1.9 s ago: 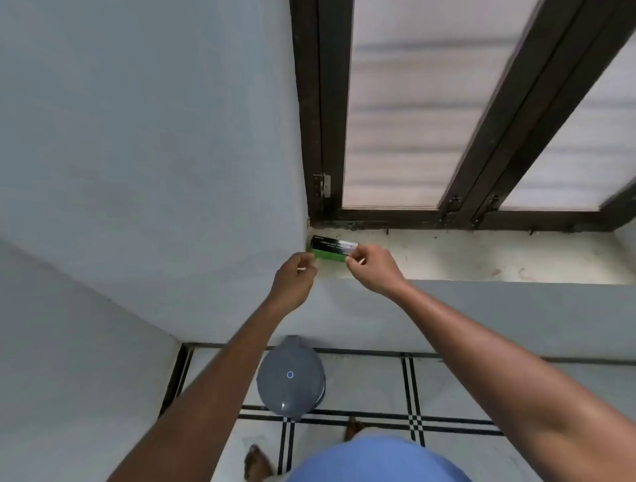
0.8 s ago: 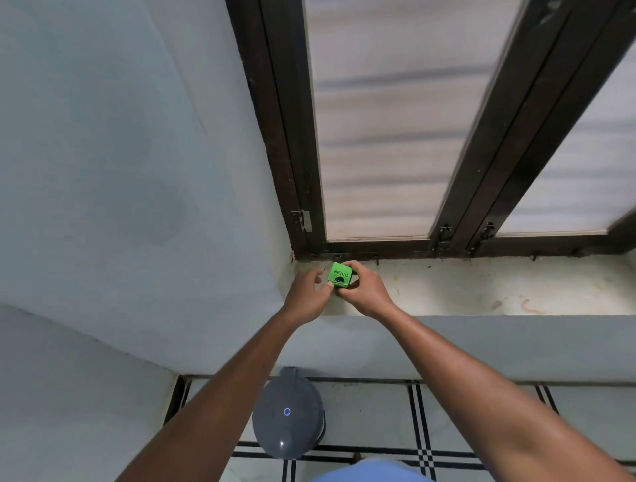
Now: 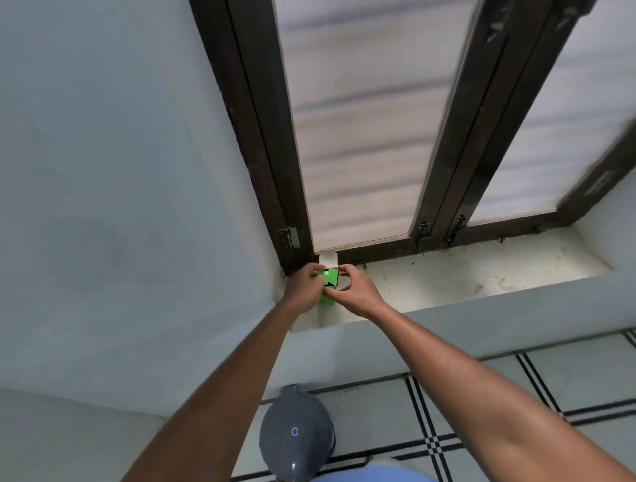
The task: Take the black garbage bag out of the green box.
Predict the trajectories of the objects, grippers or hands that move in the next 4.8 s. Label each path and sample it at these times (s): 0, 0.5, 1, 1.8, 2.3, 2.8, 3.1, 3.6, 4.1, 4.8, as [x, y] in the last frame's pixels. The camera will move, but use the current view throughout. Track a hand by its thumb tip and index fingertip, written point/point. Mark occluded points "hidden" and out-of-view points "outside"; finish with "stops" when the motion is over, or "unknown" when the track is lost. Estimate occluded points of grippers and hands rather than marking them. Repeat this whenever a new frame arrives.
green and black cardboard box: [329, 282] [324, 289] [333, 289] [334, 297] [332, 296] [342, 279] [333, 287] [325, 284] [325, 284] hidden
roll of black garbage bags: hidden [329, 282] [339, 274] [329, 283] [325, 281] [327, 266] [331, 261] [335, 264] [329, 267] [310, 281]
black garbage bag: hidden hidden hidden hidden hidden hidden hidden hidden [349, 254] [350, 279]
left hand: [317, 279]/[325, 269] [322, 275]/[317, 280] [325, 282]/[327, 278] [336, 290]/[321, 286] [326, 293]/[317, 285] [325, 269]/[316, 273] [324, 256]/[317, 262] [331, 236]/[325, 242] [333, 252]/[337, 255] [320, 261]/[312, 262]
right hand: [319, 288]/[334, 268] [340, 271]/[343, 264] [325, 288]/[341, 264] [320, 298]/[323, 280] [316, 299]/[322, 278] [337, 290]/[341, 266] [336, 292]/[343, 269] [336, 279]/[335, 270] [359, 266]/[347, 272] [363, 275]/[378, 288]

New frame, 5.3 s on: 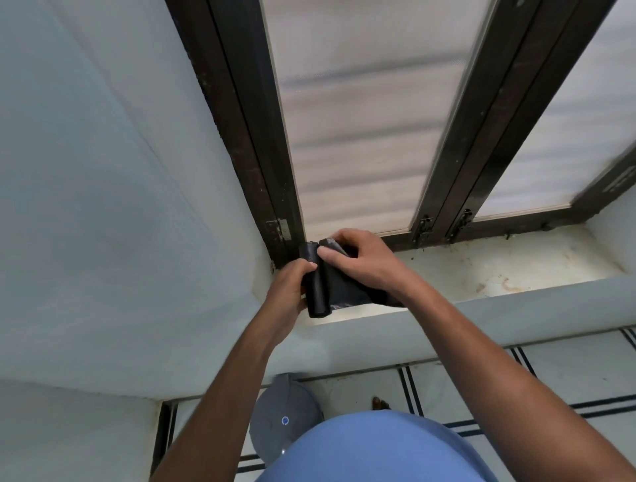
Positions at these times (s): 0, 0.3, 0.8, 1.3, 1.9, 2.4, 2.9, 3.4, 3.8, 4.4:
roll of black garbage bags: [314, 280] [293, 288] [306, 281] [293, 279] [291, 282] [294, 284] [298, 277] [295, 277] [287, 279] [304, 285]
black garbage bag: [356, 286] [357, 277] [377, 273] [362, 281] [370, 284] [368, 280] [369, 276] [367, 276] [371, 277] [374, 287]
left hand: [314, 265]/[322, 265] [306, 257]/[302, 253] [306, 245]/[314, 250] [294, 250]/[310, 258] [301, 260]/[307, 261] [299, 259]/[309, 261] [299, 256]/[310, 259] [295, 250]/[302, 251] [302, 253]/[298, 252] [312, 264]/[306, 261]
right hand: [320, 248]/[325, 250] [333, 240]/[343, 250] [315, 255]/[321, 245] [339, 245]/[348, 253] [338, 247]/[349, 239] [340, 246]/[347, 251] [337, 241]/[340, 229] [336, 249]/[346, 248] [348, 254]/[358, 248] [325, 252]/[338, 254]

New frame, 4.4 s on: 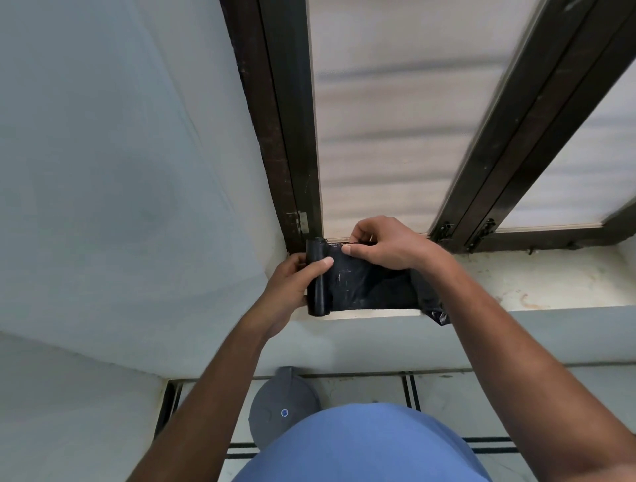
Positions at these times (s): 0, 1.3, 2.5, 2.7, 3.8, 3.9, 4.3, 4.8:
roll of black garbage bags: [318, 277] [320, 272] [314, 262] [307, 264] [314, 269] stops
black garbage bag: [388, 285] [389, 292] [388, 293] [390, 292] [415, 302] stops
left hand: [328, 256]/[322, 254] [324, 245]/[327, 241] [316, 235]/[321, 239] [306, 238]/[306, 240] [312, 244]/[318, 255] stops
right hand: [342, 246]/[354, 250] [339, 240]/[338, 249] [351, 258]/[353, 273] [353, 248]/[351, 271] [335, 255]/[337, 269] [336, 254]/[338, 272] [334, 253]/[337, 273] [338, 254]/[342, 275]

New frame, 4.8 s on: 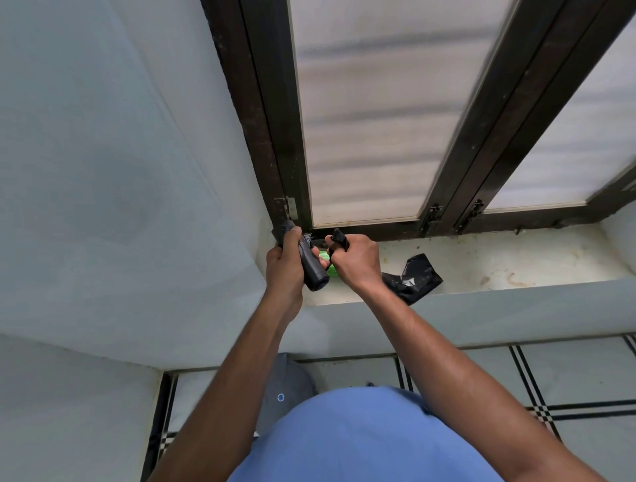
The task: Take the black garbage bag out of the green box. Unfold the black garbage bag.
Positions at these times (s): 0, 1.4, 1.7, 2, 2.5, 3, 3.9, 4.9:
roll of black garbage bags: [303, 256] [332, 296] [344, 288] [352, 273] [332, 282] [315, 286] [339, 287] [287, 312]
black garbage bag: [402, 284] [416, 268] [415, 266] [419, 272] stops
left hand: [302, 230]/[307, 241] [349, 278]/[343, 287] [352, 264]/[353, 273] [361, 245]/[363, 255] [313, 258]/[322, 266] [299, 293]/[304, 282] [347, 280]/[340, 302] [295, 301]/[291, 326]
right hand: [328, 239]/[332, 261] [385, 287]/[378, 262] [395, 277]/[411, 229] [360, 303]/[364, 268] [354, 289]/[349, 269] [341, 253]/[336, 264] [350, 259]/[349, 256] [318, 262]/[321, 242]

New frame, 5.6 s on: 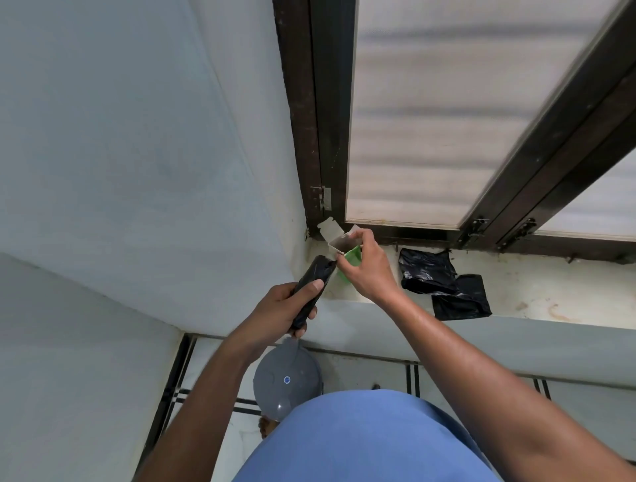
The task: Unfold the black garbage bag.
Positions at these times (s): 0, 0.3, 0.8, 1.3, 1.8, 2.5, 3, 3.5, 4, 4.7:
green and black cardboard box: [349, 252] [352, 255] [351, 257] [351, 257] [350, 256] [349, 256] [358, 257] [361, 257] [357, 258] [347, 263]
roll of black garbage bags: [310, 291] [335, 248] [352, 237] [345, 248] [354, 247] hidden hidden hidden hidden hidden
left hand: [320, 281]/[311, 306] [345, 251]/[338, 263] [337, 253]/[347, 219] [330, 239]/[354, 225] [337, 267]/[337, 272] [338, 255]/[343, 245] [349, 271]/[345, 249] [370, 268]/[356, 252] [367, 271]/[358, 254] [355, 305]/[359, 312]
right hand: [336, 256]/[349, 240] [339, 258]/[355, 232] [344, 259]/[356, 235] [343, 265]/[350, 243] [347, 261]/[365, 245] [352, 254]/[361, 245] [360, 253]/[365, 238] [360, 261]/[367, 248] [354, 263]/[363, 243] [384, 276]/[395, 263]

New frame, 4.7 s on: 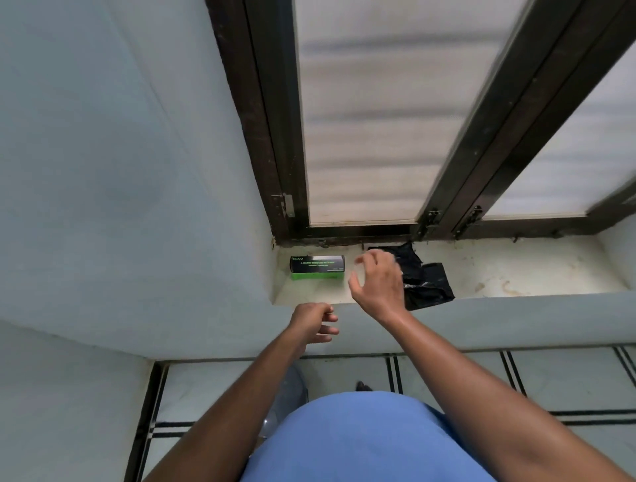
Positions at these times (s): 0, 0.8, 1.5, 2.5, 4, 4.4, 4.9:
black garbage bag: [417, 276] [343, 305] outside outside outside outside outside
left hand: [328, 307]/[333, 313] [313, 314]/[311, 313] [225, 408]/[225, 417] [238, 451]/[252, 450] outside/[215, 416] [164, 444]/[174, 452] [220, 449]/[233, 442]
right hand: [352, 275]/[361, 261] [351, 282]/[358, 293] [237, 449]/[268, 459] [339, 416]/[344, 426] [284, 461]/[277, 473] [350, 410]/[335, 418] [330, 449]/[337, 442]

